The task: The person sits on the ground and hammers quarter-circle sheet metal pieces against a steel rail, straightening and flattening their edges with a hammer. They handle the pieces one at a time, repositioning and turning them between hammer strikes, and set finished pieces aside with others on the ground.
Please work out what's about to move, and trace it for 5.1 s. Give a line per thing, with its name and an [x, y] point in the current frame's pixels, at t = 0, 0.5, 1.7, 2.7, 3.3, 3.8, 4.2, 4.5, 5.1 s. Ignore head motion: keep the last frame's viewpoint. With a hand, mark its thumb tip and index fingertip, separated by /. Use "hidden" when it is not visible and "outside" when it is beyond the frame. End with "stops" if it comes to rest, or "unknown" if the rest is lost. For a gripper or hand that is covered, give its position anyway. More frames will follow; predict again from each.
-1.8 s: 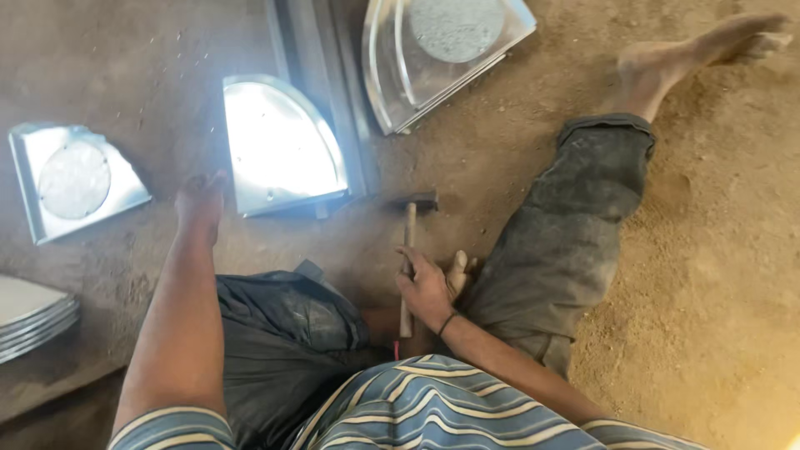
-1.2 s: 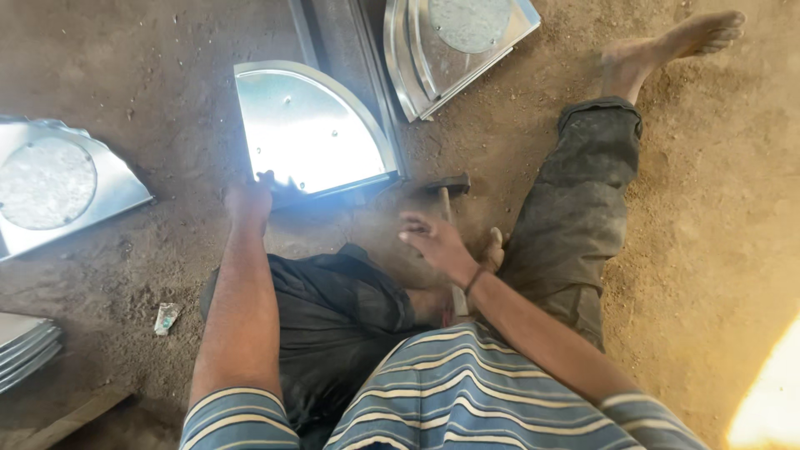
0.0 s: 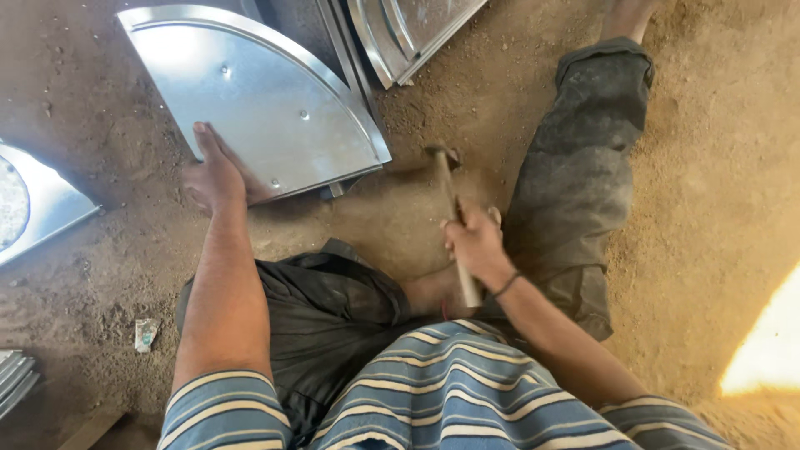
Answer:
quarter-circle sheet metal piece: [256, 110] [257, 105] [274, 114] [291, 121] [291, 123] [301, 137] [300, 134] [299, 134] [315, 156]
wooden-handled hammer: [451, 206] [648, 194] [428, 181] [476, 161] [508, 193] [436, 172] [458, 170] [508, 167] [647, 133]
left hand: [199, 121]/[206, 161] [197, 119]/[213, 158] [219, 113]/[209, 146] [229, 117]/[223, 144] [224, 117]/[223, 159] [238, 123]/[231, 147] [234, 121]/[232, 151] [230, 123]/[226, 157] [246, 132]/[237, 153]
right hand: [446, 237]/[448, 214] [554, 243]/[527, 231] [452, 208]/[458, 234] [492, 191]/[473, 220] [497, 204]/[475, 239] [458, 201]/[455, 229] [488, 188]/[475, 220] [508, 204]/[484, 220] [583, 193]/[529, 206]

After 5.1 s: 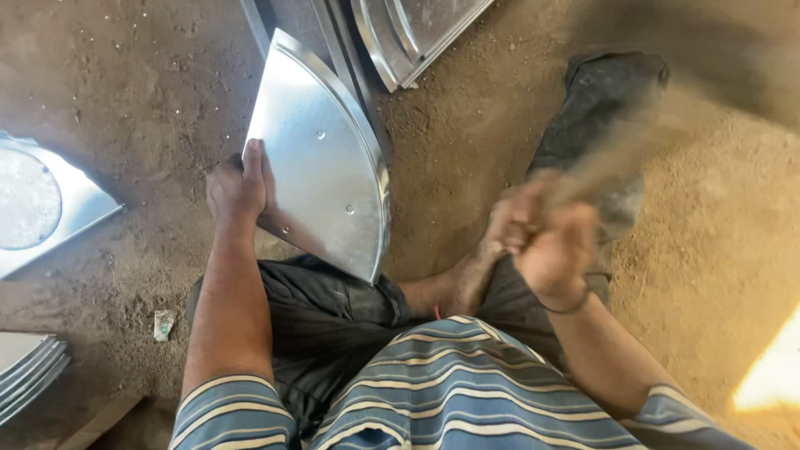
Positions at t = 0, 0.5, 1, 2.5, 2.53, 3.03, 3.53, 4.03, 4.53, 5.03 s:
wooden-handled hammer: [619, 156] [629, 169] [433, 192] [439, 175] [448, 166] [507, 160] [441, 182] [499, 163] [509, 161] [499, 180]
left hand: [253, 145]/[248, 162] [252, 140]/[251, 164] [245, 135]/[246, 158] [254, 143]/[249, 159] [253, 143]/[249, 161] [250, 141]/[248, 168] [244, 128]/[243, 147] outside [219, 121]/[166, 107] unknown
right hand: [558, 211]/[510, 220] [562, 220]/[514, 220] [480, 202]/[454, 234] [453, 201]/[451, 230] [462, 197]/[455, 226] [483, 196]/[459, 232] [448, 206]/[447, 238] [471, 183]/[483, 202] [500, 186]/[518, 197] [500, 208]/[518, 211]

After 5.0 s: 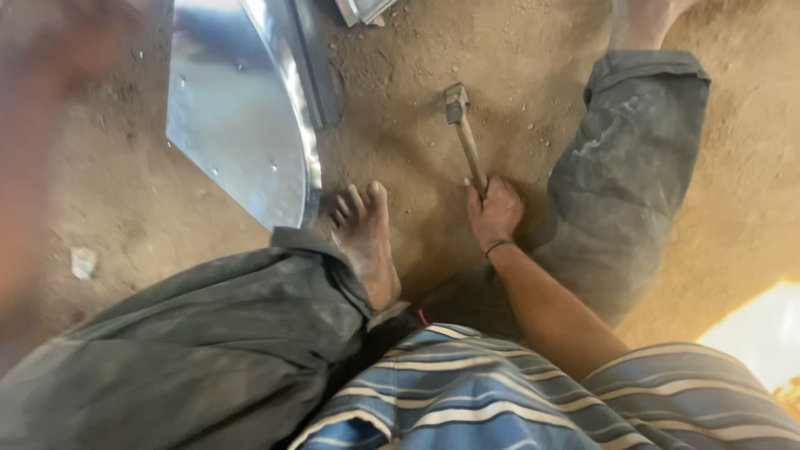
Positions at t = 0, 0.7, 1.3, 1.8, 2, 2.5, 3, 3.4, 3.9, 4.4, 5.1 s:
quarter-circle sheet metal piece: [240, 119] [229, 136] [236, 135] [244, 128] [247, 130] [239, 130] [249, 145] [252, 143] [247, 156] [243, 145] [247, 166]
wooden-handled hammer: [470, 150] [392, 162] [355, 141] [386, 109] [504, 147] [367, 105] [461, 80] [451, 143] [411, 157] [380, 132] [356, 140]
right hand: [466, 181]/[484, 187] [396, 210]/[415, 214] [402, 171]/[402, 182] [392, 175]/[391, 192] [426, 177]/[406, 196] [392, 159]/[383, 191] [443, 146]/[418, 177] [421, 178]/[401, 204] [432, 188]/[405, 200] [390, 166]/[383, 202] [393, 168]/[384, 191]

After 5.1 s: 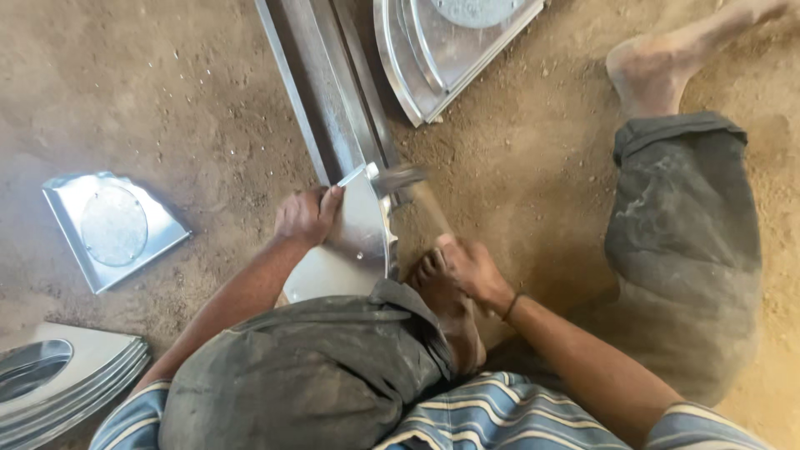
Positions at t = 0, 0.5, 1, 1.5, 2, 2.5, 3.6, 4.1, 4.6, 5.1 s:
quarter-circle sheet metal piece: [346, 247] [331, 242] [324, 229] [265, 201] [377, 153] [415, 165] [333, 137] [329, 149] [331, 160] [330, 165]
wooden-handled hammer: [434, 215] [513, 178] [597, 201] [476, 219] [504, 236] [497, 233] [463, 249] [493, 223] [598, 193] [481, 194]
left hand: [339, 190]/[331, 195] [321, 186]/[311, 198] [336, 190]/[297, 183] [284, 210]/[218, 191] [337, 200]/[347, 191] [368, 120]/[336, 94] [283, 173]/[283, 170] [278, 178]/[277, 176] [284, 173]/[274, 176] [278, 174]/[264, 169]
right hand: [469, 234]/[463, 257] [508, 219]/[487, 249] [533, 243]/[498, 275] [488, 261]/[485, 288] [487, 252]/[492, 266] [483, 243]/[483, 253] [456, 284]/[465, 285] [477, 263]/[488, 259] [504, 240]/[504, 249] [472, 230]/[483, 241]

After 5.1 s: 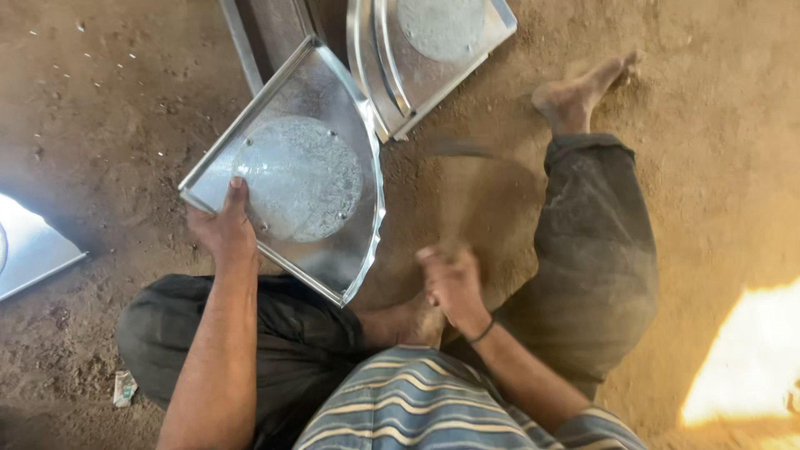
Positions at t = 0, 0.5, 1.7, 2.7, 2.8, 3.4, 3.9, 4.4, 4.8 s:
quarter-circle sheet metal piece: [295, 179] [275, 186] [303, 210] [309, 219] [312, 219] [311, 219] [313, 212] [304, 191] [306, 185]
wooden-handled hammer: [456, 212] [410, 212] [435, 212] [522, 144] [520, 135] [496, 151] [511, 209] [431, 253] [434, 252]
left hand: [234, 185]/[214, 179] [228, 191]/[207, 184] [244, 203]/[230, 195] [255, 206]/[242, 199] [256, 207]/[243, 201] [255, 204]/[244, 196] [256, 203]/[241, 194] [247, 201]/[231, 194] [245, 201]/[233, 198]
right hand: [449, 246]/[458, 256] [414, 244]/[425, 241] [454, 239]/[452, 240] [471, 198]/[484, 203] [472, 192]/[485, 196] [462, 209]/[472, 211] [469, 252]/[468, 261] [438, 289]/[440, 287] [445, 293]/[446, 293]

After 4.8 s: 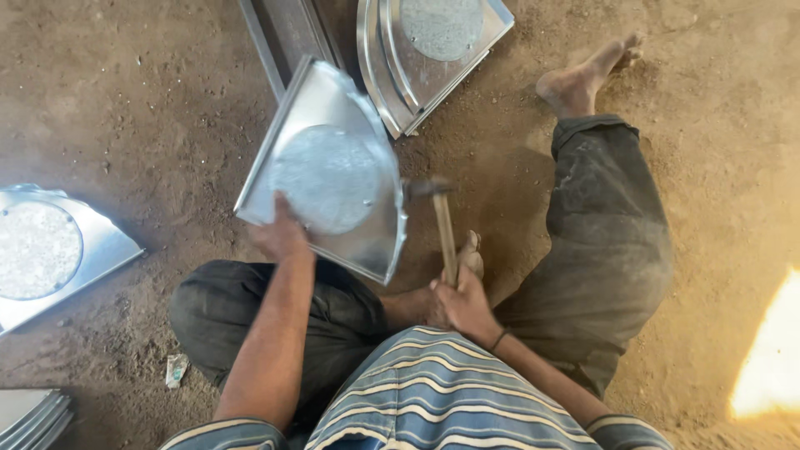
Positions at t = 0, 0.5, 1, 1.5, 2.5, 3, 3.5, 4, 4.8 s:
quarter-circle sheet metal piece: [325, 179] [308, 174] [307, 171] [289, 173] [281, 174] [249, 175] [232, 219] [220, 247] [224, 256]
wooden-handled hammer: [446, 235] [442, 247] [458, 235] [469, 228] [464, 249] [468, 245] [374, 215] [370, 224] [356, 241]
left hand: [272, 194]/[262, 193] [273, 197]/[273, 204] [269, 209]/[285, 218] [294, 225]/[270, 213] [329, 195]/[306, 194] [308, 196]/[314, 177] [258, 197]/[233, 198] [252, 233]/[239, 233] [247, 239]/[240, 244]
right hand: [459, 273]/[460, 274] [452, 281]/[457, 273] [453, 275]/[461, 267] [450, 279]/[458, 276] [449, 270]/[454, 278] [453, 268]/[460, 269] [377, 282]/[386, 274] [387, 262]/[382, 277] [376, 277]/[380, 296]

